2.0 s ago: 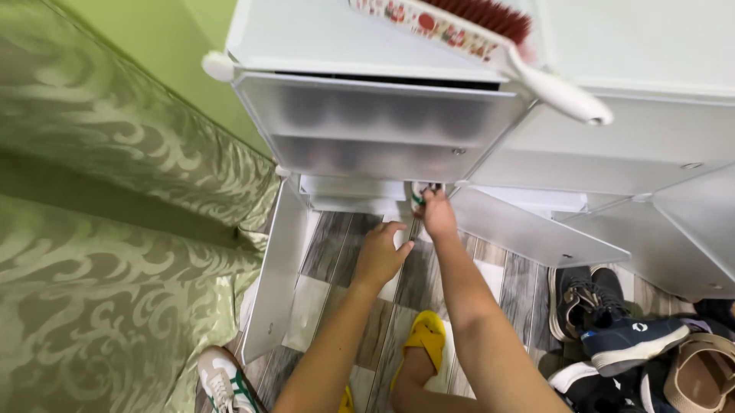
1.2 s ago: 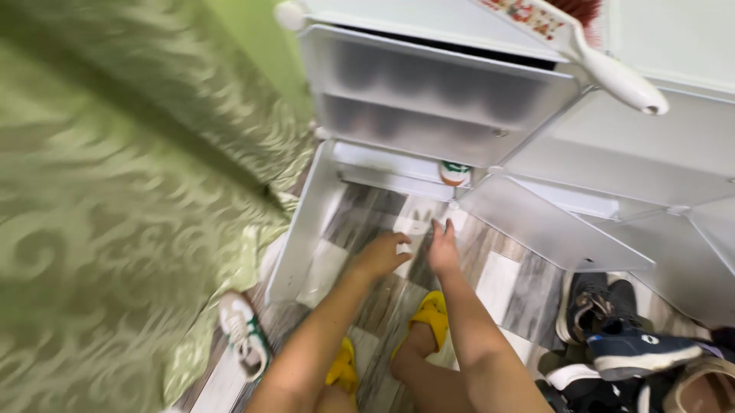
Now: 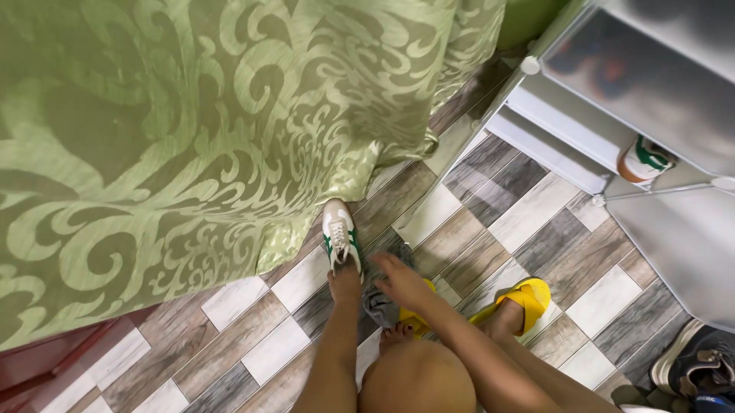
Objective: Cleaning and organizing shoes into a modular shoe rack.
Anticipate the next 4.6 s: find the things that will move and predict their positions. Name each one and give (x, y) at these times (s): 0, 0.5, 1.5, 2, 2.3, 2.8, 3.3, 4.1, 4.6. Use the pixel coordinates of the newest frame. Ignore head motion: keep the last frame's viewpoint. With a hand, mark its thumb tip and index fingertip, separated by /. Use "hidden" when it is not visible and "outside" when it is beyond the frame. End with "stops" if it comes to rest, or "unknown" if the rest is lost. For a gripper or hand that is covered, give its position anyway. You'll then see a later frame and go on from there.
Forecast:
white sneaker with green stripes: (341, 239) (363, 190) (685, 186) (688, 202) (671, 197) (630, 223) (610, 193) (575, 212) (554, 217)
white hand brush with red bristles: outside outside outside outside outside (719, 230) (726, 253) (728, 250) (679, 234)
left hand: (362, 276)/(351, 260) (395, 250)/(392, 234) (657, 239)/(626, 192) (636, 226)/(624, 175) (629, 226)/(627, 170) (601, 239)/(597, 211) (554, 219)/(561, 185) (534, 224)/(546, 215) (537, 228)/(546, 220)
right hand: (376, 285)/(370, 255) (402, 230)/(417, 189) outside outside outside (692, 318)/(675, 312) (679, 326)/(669, 325) (674, 317)/(654, 325) (656, 320)/(632, 320)

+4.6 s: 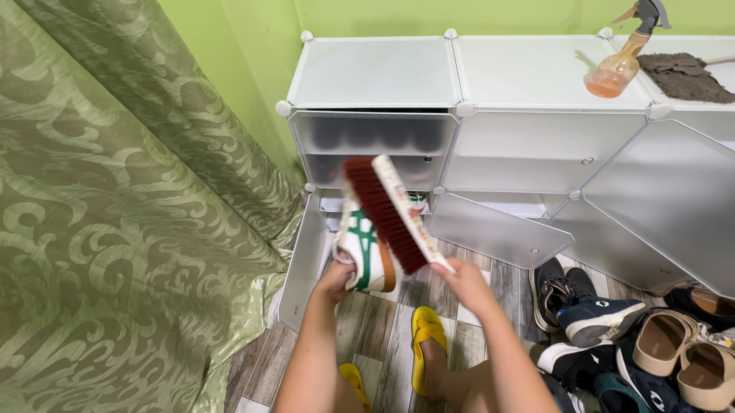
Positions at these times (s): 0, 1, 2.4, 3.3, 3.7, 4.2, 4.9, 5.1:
white sneaker with green stripes: (365, 242) (302, 231) (405, 210) (337, 241) (331, 238) (331, 246) (334, 239) (348, 249)
white hand brush with red bristles: (393, 216) (364, 222) (473, 210) (362, 228) (378, 232) (393, 228) (392, 231) (373, 244)
left hand: (359, 256)/(364, 246) (316, 239)/(322, 230) (395, 268)/(399, 266) (329, 246)/(305, 235) (320, 250)/(298, 237) (341, 250)/(307, 241) (350, 256)/(316, 231) (358, 269)/(332, 236)
right hand: (433, 263)/(435, 271) (404, 267)/(406, 274) (416, 251)/(425, 251) (416, 254)/(413, 266) (428, 257)/(422, 263) (437, 257)/(436, 267) (438, 258)/(440, 270) (431, 267)/(425, 279)

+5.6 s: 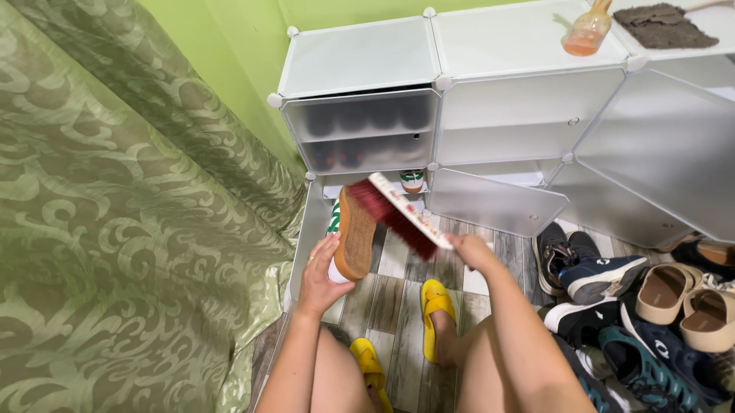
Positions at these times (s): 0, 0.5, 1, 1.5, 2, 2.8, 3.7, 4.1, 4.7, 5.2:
white sneaker with green stripes: (350, 232) (337, 227) (348, 221) (363, 210) (391, 182) (377, 189) (381, 212) (393, 214) (384, 191) (397, 179)
white hand brush with red bristles: (400, 216) (410, 198) (400, 195) (436, 173) (459, 166) (477, 162) (453, 189) (448, 189) (424, 220) (436, 231)
left hand: (353, 282)/(339, 240) (333, 251)/(299, 243) (310, 250)/(324, 240) (328, 252)/(350, 239) (358, 235)/(382, 217) (404, 230)/(404, 220) (399, 246)/(396, 247) (389, 267)/(396, 252) (393, 223)/(390, 210) (396, 195)/(395, 181)
right hand: (446, 235)/(442, 242) (441, 231)/(445, 242) (426, 238)/(432, 250) (393, 249)/(415, 243) (389, 238)/(412, 227) (403, 236)/(426, 231) (408, 250)/(421, 241) (408, 251)/(420, 245) (441, 257)/(441, 256) (453, 256)/(463, 259)

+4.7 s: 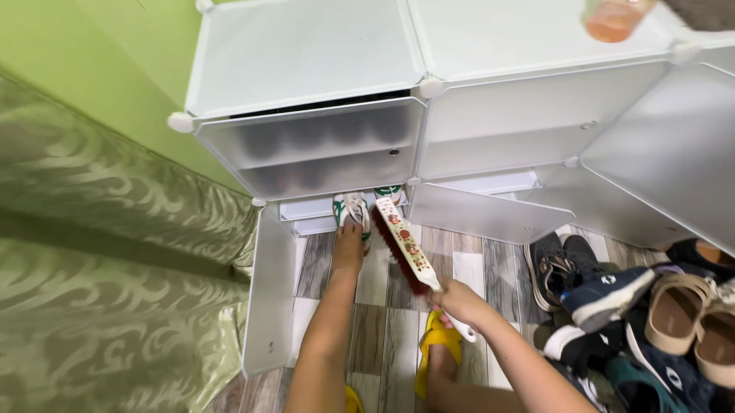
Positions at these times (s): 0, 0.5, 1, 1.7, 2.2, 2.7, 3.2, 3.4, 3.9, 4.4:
white sneaker with green stripes: (351, 216) (367, 192) stops
white hand brush with red bristles: (405, 249) (419, 256) (393, 261) (368, 314) (411, 272) (584, 319) (639, 341) (656, 347) (663, 335) (509, 255)
navy sneaker with white sole: (608, 296) (608, 296) (608, 296) (608, 296) (608, 296) (608, 296) (608, 296) (596, 282) (629, 295) (572, 305)
left hand: (366, 245)/(361, 230) (367, 204)/(364, 188) (376, 260)/(376, 243) (283, 343)/(247, 359) (374, 271)/(364, 261) (504, 301)/(502, 293) (538, 298)/(532, 293) (546, 278)/(527, 262) (581, 321)/(572, 305) (461, 309)/(469, 301)
right hand: (430, 299)/(430, 293) (444, 290)/(454, 291) (423, 296)/(433, 288) (407, 344)/(417, 332) (429, 316)/(436, 316) (551, 311)/(547, 311) (626, 357)/(618, 352) (638, 370)/(627, 367) (634, 359)/(621, 355) (548, 330)/(532, 340)

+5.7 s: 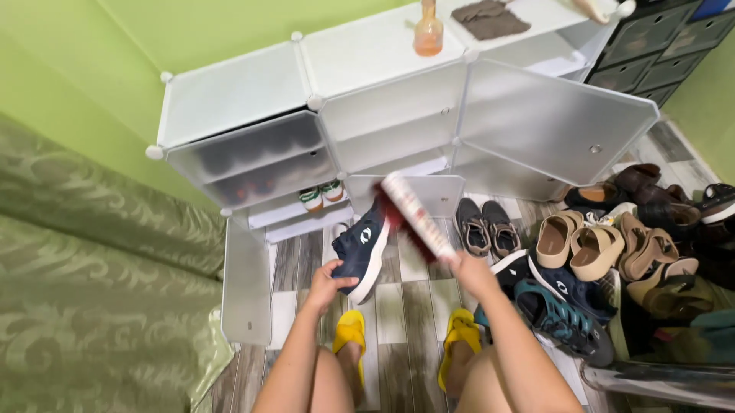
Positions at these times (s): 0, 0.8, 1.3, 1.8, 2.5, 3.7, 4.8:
white hand brush with red bristles: (413, 219) (429, 219) (411, 221) (407, 236) (412, 274) (431, 214) (422, 238)
navy sneaker with white sole: (363, 249) (357, 250) (350, 240) (342, 246) (354, 238) (352, 245) (353, 257)
left hand: (356, 281)/(350, 267) (353, 275)/(349, 262) (360, 262)/(346, 250) (325, 237)/(336, 239) (320, 223)/(337, 227) (345, 288)/(355, 266) (327, 284)/(331, 282)
right hand: (438, 268)/(445, 266) (452, 266)/(462, 267) (443, 269)/(445, 278) (430, 290)/(437, 302) (424, 318)/(425, 324) (449, 269)/(444, 286) (444, 272)/(446, 286)

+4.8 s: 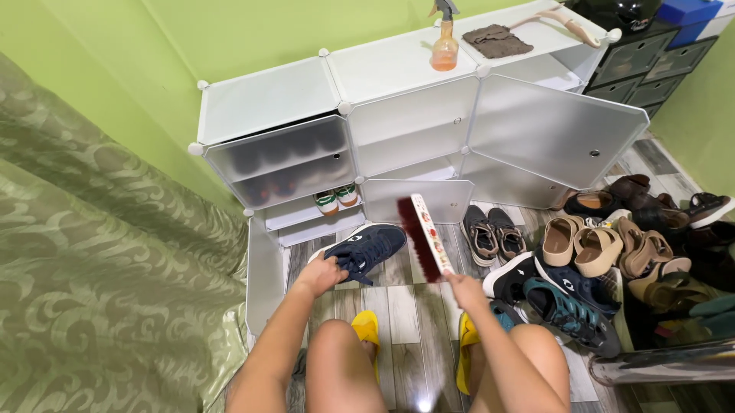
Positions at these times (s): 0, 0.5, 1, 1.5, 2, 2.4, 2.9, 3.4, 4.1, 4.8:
white hand brush with red bristles: (425, 237) (380, 247) (363, 268) (324, 245) (326, 236) (345, 252) (474, 257) (588, 255) (597, 240) (412, 213)
navy sneaker with white sole: (362, 250) (337, 256) (299, 244) (271, 220) (272, 215) stops
navy sneaker with white sole: (578, 286) (578, 286) (578, 286) (578, 286) (578, 286) (578, 286) (578, 286) (578, 286) (532, 279) (413, 207)
teal and black sneaker: (571, 317) (571, 317) (571, 317) (571, 317) (571, 317) (571, 317) (571, 317) (544, 311) stops
left hand: (334, 277)/(337, 276) (327, 298)/(331, 282) (313, 284)/(307, 271) (289, 242)/(282, 232) (278, 217)/(275, 211) (301, 235)/(283, 219) (433, 255)/(432, 247) (537, 285)/(546, 287) (568, 302)/(561, 291) (394, 203)/(395, 206)
right hand: (445, 269)/(446, 284) (412, 283)/(417, 288) (387, 287)/(398, 301) (347, 265)/(357, 279) (344, 257)/(350, 269) (362, 272)/(372, 279) (493, 279)/(501, 284) (593, 289)/(594, 304) (600, 280)/(598, 291) (447, 259)/(448, 267)

